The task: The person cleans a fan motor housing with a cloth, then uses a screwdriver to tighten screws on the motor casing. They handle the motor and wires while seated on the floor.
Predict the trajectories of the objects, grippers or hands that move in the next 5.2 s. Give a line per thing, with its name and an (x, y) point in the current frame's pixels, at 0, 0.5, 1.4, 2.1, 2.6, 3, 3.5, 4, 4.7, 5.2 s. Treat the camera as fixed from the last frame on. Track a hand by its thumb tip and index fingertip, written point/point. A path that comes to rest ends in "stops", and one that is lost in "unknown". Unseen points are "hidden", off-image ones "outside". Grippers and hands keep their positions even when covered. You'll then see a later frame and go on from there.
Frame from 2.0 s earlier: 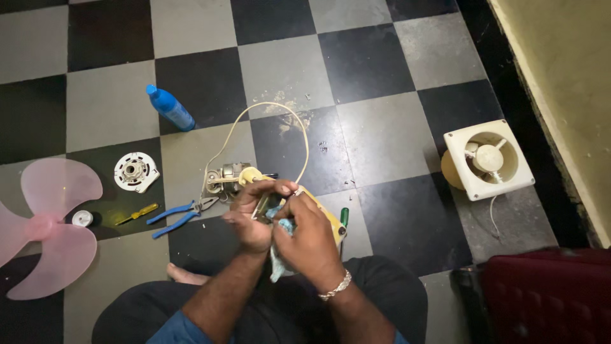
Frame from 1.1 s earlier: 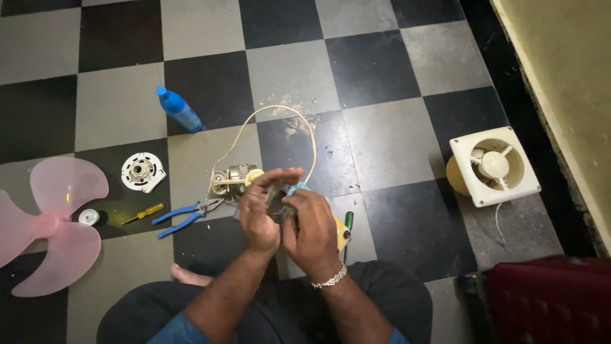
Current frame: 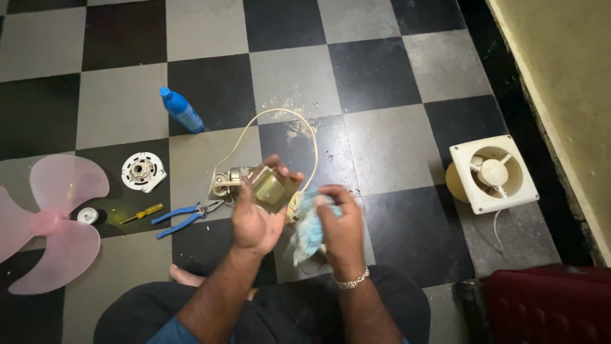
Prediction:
blue cleaning cloth: (308, 229) (284, 192) (294, 201) (298, 200) (310, 201) (303, 199) (307, 195) (302, 191) (265, 202) (276, 210)
brass-coloured metal mounting plate: (272, 189) (269, 192) (265, 197) (269, 204) (277, 204) (276, 198) (292, 210) (289, 208) (271, 189) (261, 191)
left hand: (240, 181)/(275, 162) (255, 180)/(300, 171) (233, 180)/(267, 178) (241, 189)/(269, 189) (251, 187)/(275, 190) (273, 191)/(283, 171) (277, 195)/(314, 190) (263, 205)/(308, 188) (233, 179)/(286, 183) (235, 174)/(259, 164)
right hand: (318, 205)/(317, 196) (281, 221)/(280, 194) (287, 212)/(296, 190) (294, 201)/(304, 186) (300, 199)/(310, 187) (296, 204)/(301, 191) (303, 201)/(308, 197) (303, 201)/(307, 190) (268, 222)/(267, 204) (274, 216)/(277, 202)

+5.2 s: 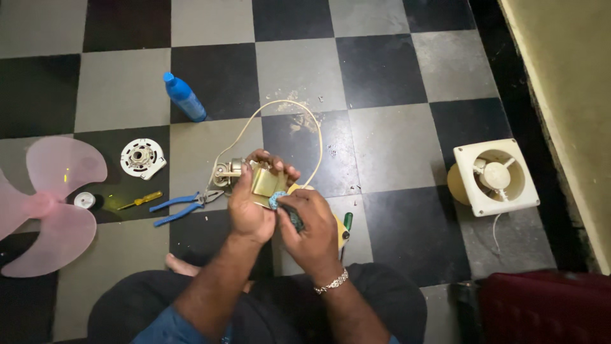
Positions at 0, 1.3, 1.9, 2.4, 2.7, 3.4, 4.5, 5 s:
blue cleaning cloth: (283, 204) (300, 215) (351, 185) (296, 202) (289, 217) (300, 198) (293, 198) (269, 210)
brass-coloured metal mounting plate: (268, 184) (279, 191) (279, 196) (275, 192) (267, 191) (288, 210) (285, 217) (270, 192)
left hand: (242, 167)/(267, 157) (255, 178)/(280, 172) (261, 173)/(289, 158) (253, 177)/(277, 155) (226, 190)/(267, 165) (256, 188)/(321, 181) (243, 190)/(320, 181) (210, 170)/(284, 161)
right hand: (280, 210)/(284, 197) (288, 206)/(294, 196) (301, 207)/(300, 191) (287, 209)/(294, 186) (279, 218)/(286, 206) (305, 205)/(303, 204) (296, 205)/(293, 205) (271, 227)/(272, 224)

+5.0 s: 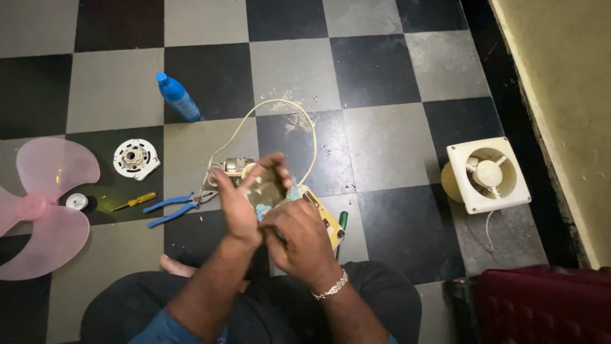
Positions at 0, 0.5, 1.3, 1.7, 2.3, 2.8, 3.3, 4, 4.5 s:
blue cleaning cloth: (265, 210) (302, 190) (304, 200) (299, 201) (299, 198) (303, 192) (297, 194) (298, 213) (293, 202)
brass-coloured metal mounting plate: (266, 192) (290, 215) (278, 197) (279, 197) (287, 213) (286, 214) (281, 214) (273, 191) (284, 215)
left hand: (205, 169)/(280, 161) (277, 190)/(310, 168) (252, 185)/(279, 169) (256, 182)/(292, 169) (265, 195)/(316, 182) (249, 196)/(307, 166) (252, 194)/(301, 165) (237, 181)/(276, 162) (260, 196)/(313, 171)
right hand: (267, 227)/(268, 225) (307, 198)/(306, 195) (299, 199)/(303, 196) (301, 201)/(304, 197) (304, 203)/(302, 202) (308, 201)/(305, 199) (302, 199)/(302, 195) (291, 207)/(298, 203) (297, 207)/(301, 205)

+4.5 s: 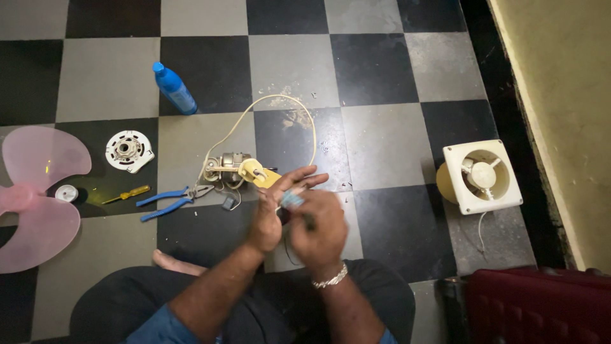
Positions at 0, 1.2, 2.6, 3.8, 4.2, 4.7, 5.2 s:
blue cleaning cloth: (292, 201) (266, 206) (368, 202) hidden (379, 212) stops
brass-coloured metal mounting plate: (284, 214) (252, 176) (377, 181) (370, 173) (345, 171) (300, 205) (298, 199)
left hand: (260, 195)/(313, 170) (233, 161)/(237, 144) (254, 161)/(265, 148) (262, 155)/(272, 152) (280, 164)/(284, 157) (287, 183)/(287, 175) (280, 197)/(288, 174)
right hand: (296, 206)/(300, 205) (263, 213)/(268, 199) (393, 187)/(392, 191) (368, 177)/(380, 172) (338, 179)/(354, 166) (295, 212)/(309, 195) (292, 209)/(307, 193)

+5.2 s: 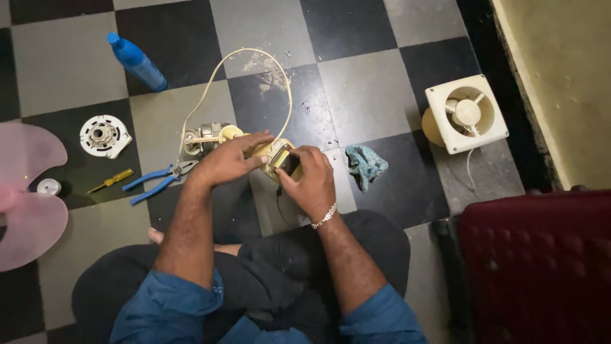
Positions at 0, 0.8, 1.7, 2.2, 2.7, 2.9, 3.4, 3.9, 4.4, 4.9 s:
brass-coloured metal mounting plate: (284, 161) (302, 157) (287, 135) (307, 149) (282, 163) (283, 162) (282, 160) (283, 163) (282, 164) (282, 157)
left hand: (265, 161)/(271, 137) (278, 162)/(279, 143) (276, 147)/(275, 143) (294, 174)/(299, 156) (264, 148)/(267, 135) (266, 152)/(270, 137) (263, 156)/(268, 140) (262, 155)/(268, 143) (262, 189)/(248, 174) (291, 181)/(283, 166)
right hand: (279, 171)/(292, 153) (315, 150)/(309, 155) (305, 153)/(313, 146) (307, 155)/(313, 141) (280, 174)/(291, 153) (278, 174)/(290, 153) (278, 173)/(290, 153) (279, 173)/(290, 154) (278, 176)/(291, 153) (280, 170)/(294, 149)

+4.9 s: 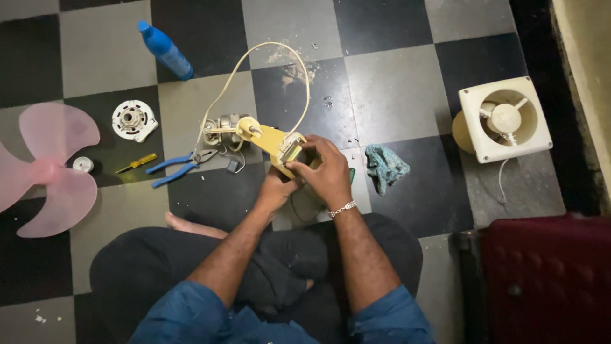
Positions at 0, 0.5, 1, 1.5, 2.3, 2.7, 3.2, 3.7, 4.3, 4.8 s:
brass-coloured metal mounting plate: (292, 153) (271, 151) (263, 154) (259, 169) (247, 175) (247, 174) (246, 175) (246, 175) (247, 174) (250, 193)
yellow fan body with motor and cord: (283, 148) (254, 150) (219, 150) (205, 169) (188, 173) (187, 173) (176, 173) (179, 171) (162, 171) (162, 173)
left hand: (302, 177)/(295, 161) (278, 170)/(277, 155) (260, 172)/(262, 156) (254, 184)/(223, 152) (246, 189)/(230, 151) (248, 190)/(231, 152) (246, 190)/(228, 151) (226, 179)/(230, 150) (222, 175)/(232, 151) (228, 172)/(231, 152)
right hand: (289, 166)/(305, 146) (283, 162)/(290, 137) (273, 158)/(277, 152) (266, 175)/(271, 173) (250, 187)/(253, 147) (252, 188)/(253, 147) (252, 187)/(253, 147) (266, 164)/(260, 146) (248, 191)/(247, 155) (246, 204)/(245, 177)

